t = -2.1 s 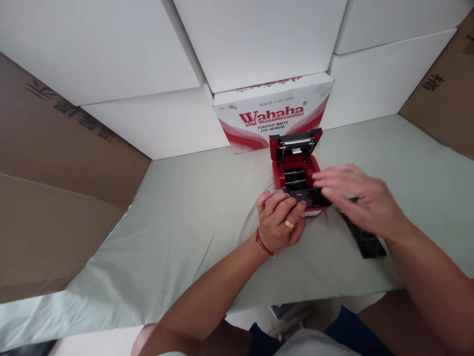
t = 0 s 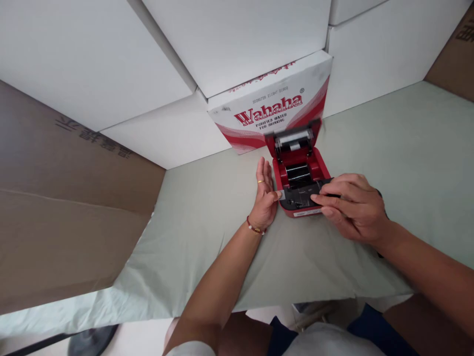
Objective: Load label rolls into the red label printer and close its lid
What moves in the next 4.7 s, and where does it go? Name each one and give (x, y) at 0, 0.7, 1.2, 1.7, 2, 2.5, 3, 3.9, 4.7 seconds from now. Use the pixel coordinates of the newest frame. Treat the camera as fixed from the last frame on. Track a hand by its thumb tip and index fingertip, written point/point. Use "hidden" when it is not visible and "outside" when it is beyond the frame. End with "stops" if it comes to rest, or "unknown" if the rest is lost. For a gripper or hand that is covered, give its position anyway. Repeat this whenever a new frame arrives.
black label roll: (298, 175) hidden hidden (337, 223) stops
black label roll: (359, 201) (359, 201) (359, 201) (359, 201) (364, 200) (328, 183) (298, 169) (297, 174) (297, 174)
left hand: (283, 191)/(264, 158) (268, 173)/(274, 166) (276, 176)/(273, 167) (276, 176)/(273, 169) (276, 177)/(273, 169) (273, 176)/(272, 171) (300, 213)/(297, 190) (313, 211)/(322, 199) (312, 212)/(322, 199)

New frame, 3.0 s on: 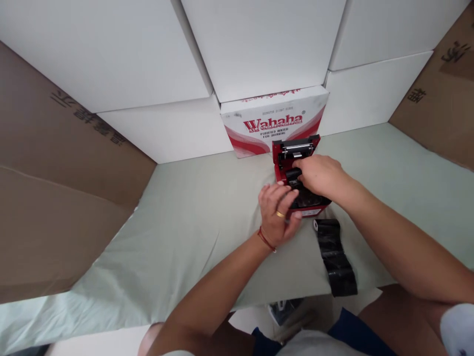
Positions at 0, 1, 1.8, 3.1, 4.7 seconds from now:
black label roll: (327, 226) (327, 226) (327, 226) (327, 226) (345, 230)
black label roll: (296, 176) (352, 204) stops
left hand: (299, 211)/(298, 192) (309, 212)/(318, 201) (308, 213)/(317, 202) (284, 192)/(270, 163) (274, 179)/(275, 172)
right hand: (302, 174)/(295, 173) (305, 139)/(300, 133) (313, 184)/(299, 171) (325, 197)/(313, 200) (346, 230)/(330, 222)

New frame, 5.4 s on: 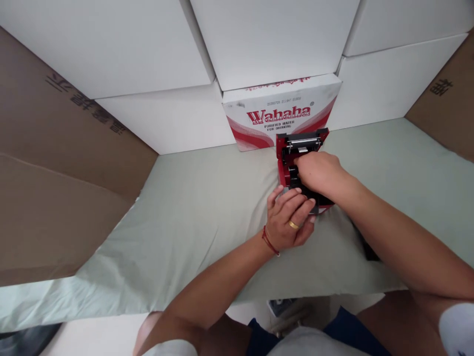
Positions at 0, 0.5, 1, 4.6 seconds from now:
black label roll: (299, 176) (329, 219) stops
black label roll: (359, 206) (359, 206) (359, 206) (328, 175)
left hand: (312, 217)/(315, 203) (312, 215)/(328, 204) (312, 213)/(327, 202) (274, 176)/(271, 164)
right hand: (304, 170)/(300, 172) (316, 138)/(309, 144) (324, 141)/(309, 149) (333, 186)/(323, 173)

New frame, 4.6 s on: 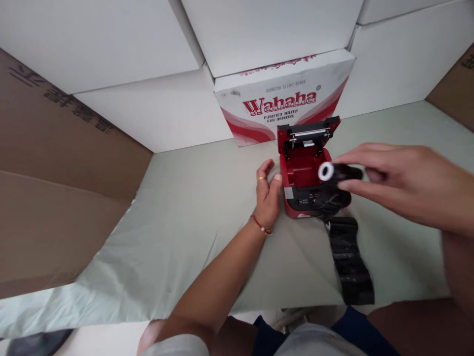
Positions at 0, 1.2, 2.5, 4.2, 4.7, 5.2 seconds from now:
black label roll: (341, 225) (341, 225) (341, 225) (341, 225) (341, 225) (359, 244)
black label roll: (341, 173) (307, 172) hidden (303, 167) (394, 202) (395, 208)
left hand: (277, 174)/(272, 160) (316, 214)/(336, 201) (291, 196)/(275, 164) (284, 170)/(282, 162) stops
right hand: (346, 185)/(333, 170) (331, 129)/(309, 135) (340, 200)/(322, 199) (304, 171)/(306, 167) (378, 206)/(378, 196) (359, 242)/(340, 227)

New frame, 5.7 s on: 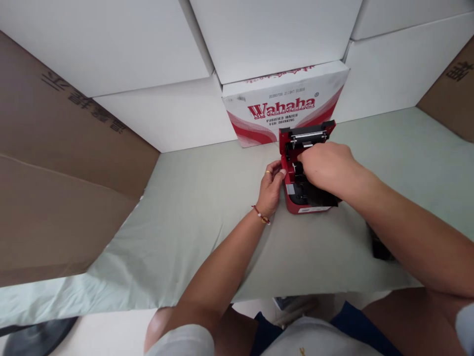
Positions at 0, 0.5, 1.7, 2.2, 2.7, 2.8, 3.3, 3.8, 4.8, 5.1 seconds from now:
left hand: (285, 168)/(283, 162) (284, 169)/(283, 163) (316, 208)/(326, 199) (316, 209)/(328, 201) (285, 184)/(274, 160) (283, 181)/(271, 153) (290, 185)/(270, 152) (293, 184)/(272, 154) (287, 174)/(275, 160) (286, 174)/(276, 160)

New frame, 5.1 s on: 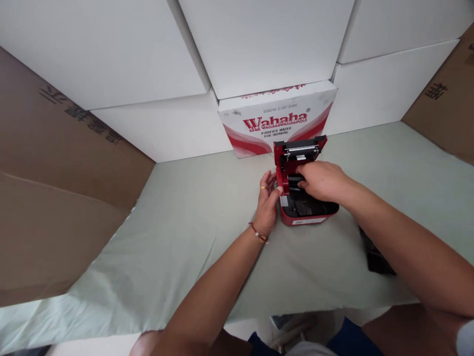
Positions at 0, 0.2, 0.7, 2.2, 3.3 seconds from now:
black label roll: (298, 182) (298, 181) (299, 180) (350, 246) (325, 235)
black label roll: (375, 214) (375, 214) (375, 214) (375, 214) (336, 191)
right hand: (301, 181)/(299, 177) (301, 182)/(299, 178) (300, 181)/(298, 175) (353, 252)/(341, 241) (334, 192)/(321, 180)

